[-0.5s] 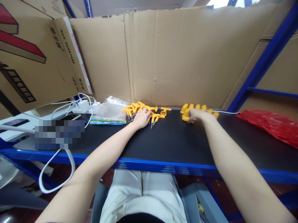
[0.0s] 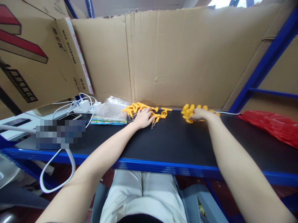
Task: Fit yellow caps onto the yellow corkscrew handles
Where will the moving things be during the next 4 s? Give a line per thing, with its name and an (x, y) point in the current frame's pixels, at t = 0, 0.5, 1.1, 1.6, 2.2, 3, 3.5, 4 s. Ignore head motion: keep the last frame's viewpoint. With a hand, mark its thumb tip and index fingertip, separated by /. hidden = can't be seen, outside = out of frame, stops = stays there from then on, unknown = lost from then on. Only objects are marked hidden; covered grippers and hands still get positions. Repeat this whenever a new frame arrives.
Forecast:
yellow cap: hidden hidden hidden hidden (159, 105) (159, 109) (160, 110) (159, 112)
left hand: (155, 117)/(154, 115) (157, 122)/(158, 119) (158, 121)/(159, 118) (146, 109)/(150, 106) (150, 110)/(152, 103) (150, 113)/(153, 108) (150, 112)/(151, 106) (149, 115)/(151, 110)

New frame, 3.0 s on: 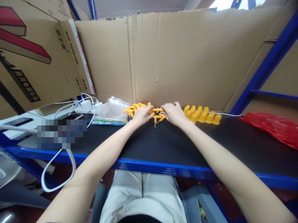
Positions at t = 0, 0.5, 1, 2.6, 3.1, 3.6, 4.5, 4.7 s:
yellow cap: (160, 110) (161, 111) (160, 113) (178, 102) hidden hidden hidden hidden
left hand: (151, 114)/(154, 109) (151, 113)/(152, 107) (150, 116)/(152, 111) (144, 113)/(146, 110) (146, 111)/(150, 108) (152, 117)/(153, 112) (144, 113)/(144, 110) (143, 114)/(142, 109)
right hand: (161, 111)/(162, 110) (160, 113)/(160, 111) (160, 116)/(161, 116) (176, 103)/(179, 101) unknown

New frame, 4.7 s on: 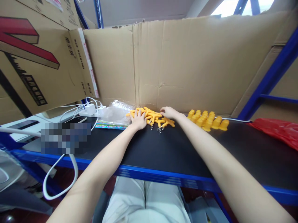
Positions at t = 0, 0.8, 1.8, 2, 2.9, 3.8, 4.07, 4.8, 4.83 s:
yellow cap: hidden (157, 107) (184, 104) (184, 104) (179, 105) (166, 116) stops
yellow T-handle corkscrew: hidden hidden (172, 115) (172, 114) (167, 116) (154, 116) stops
left hand: (146, 118)/(145, 113) (149, 119)/(145, 111) (163, 130)/(170, 130) (165, 129)/(168, 126) (162, 121)/(160, 116) (153, 118)/(153, 112) (153, 119)/(153, 111) stops
right hand: (161, 113)/(160, 112) (161, 110)/(162, 110) (174, 108)/(175, 108) (174, 108)/(174, 108) (170, 105)/(174, 110) (166, 119)/(165, 115) stops

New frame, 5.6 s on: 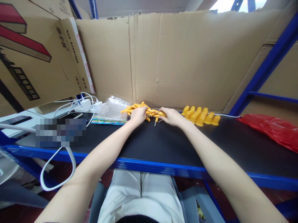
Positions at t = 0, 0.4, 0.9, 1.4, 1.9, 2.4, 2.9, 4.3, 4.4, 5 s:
yellow cap: (161, 114) (163, 115) (183, 109) hidden hidden hidden hidden hidden hidden hidden
yellow cap: hidden hidden hidden hidden (185, 119) (180, 121) (174, 121) (166, 116) (166, 115) (163, 113)
left hand: (145, 111)/(147, 110) (151, 115)/(151, 106) (152, 117)/(152, 110) (143, 110)/(143, 105) (147, 117)/(153, 111) (149, 117)/(154, 113) (148, 117)/(152, 113) (146, 115)/(149, 112) (146, 114)/(149, 112) (152, 114)/(153, 112)
right hand: (159, 116)/(159, 113) (162, 118)/(161, 115) (179, 111)/(182, 109) (184, 115)/(186, 112) (186, 114)/(188, 112) (181, 118)/(181, 116) (171, 117)/(175, 114) (166, 119)/(165, 116) (167, 118)/(165, 115) (165, 115)/(162, 111)

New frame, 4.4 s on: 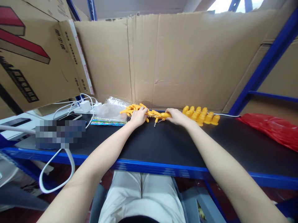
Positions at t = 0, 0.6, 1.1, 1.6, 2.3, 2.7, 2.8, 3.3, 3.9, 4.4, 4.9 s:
yellow cap: (166, 115) (163, 113) (160, 113) (161, 112) (162, 111) (161, 110) (160, 111) stops
right hand: (166, 118)/(165, 115) (164, 115)/(161, 111) (164, 116)/(159, 111) (163, 114)/(163, 110) (164, 105)/(165, 114) (164, 113)/(163, 109) (163, 113)/(163, 111) (163, 113)/(162, 110) (163, 107)/(164, 116) (163, 110)/(162, 111) (159, 116)/(158, 110)

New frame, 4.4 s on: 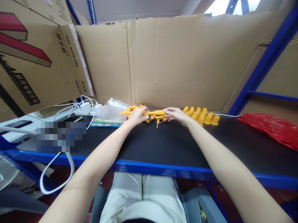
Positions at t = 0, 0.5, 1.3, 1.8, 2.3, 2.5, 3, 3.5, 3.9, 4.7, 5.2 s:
yellow cap: (160, 113) (161, 114) (179, 112) (177, 113) (180, 118) (180, 116) (180, 116) (180, 116) (180, 116) hidden hidden
yellow T-handle corkscrew: (146, 113) (147, 113) (177, 99) (174, 101) (174, 113) (177, 112) stops
yellow T-handle corkscrew: hidden hidden hidden hidden hidden (166, 120) (166, 120) (166, 120) (165, 123) (156, 125) (156, 125)
left hand: (147, 115)/(148, 112) (149, 116)/(149, 112) (164, 123)/(167, 116) (160, 125)/(167, 120) (158, 126)/(164, 122) (158, 126)/(164, 122) (158, 126)/(165, 122) (157, 123)/(162, 122) (157, 116)/(160, 112) (158, 112)/(159, 107) (154, 107)/(156, 102)
right hand: (163, 110)/(162, 112) (159, 117)/(158, 111) (177, 107)/(178, 106) (175, 109)/(176, 108) (173, 111)/(176, 110) (179, 110)/(178, 110) (179, 116)/(179, 116) (190, 111)/(189, 111) (189, 115)/(190, 115) (173, 119)/(176, 117) (170, 122)/(174, 120)

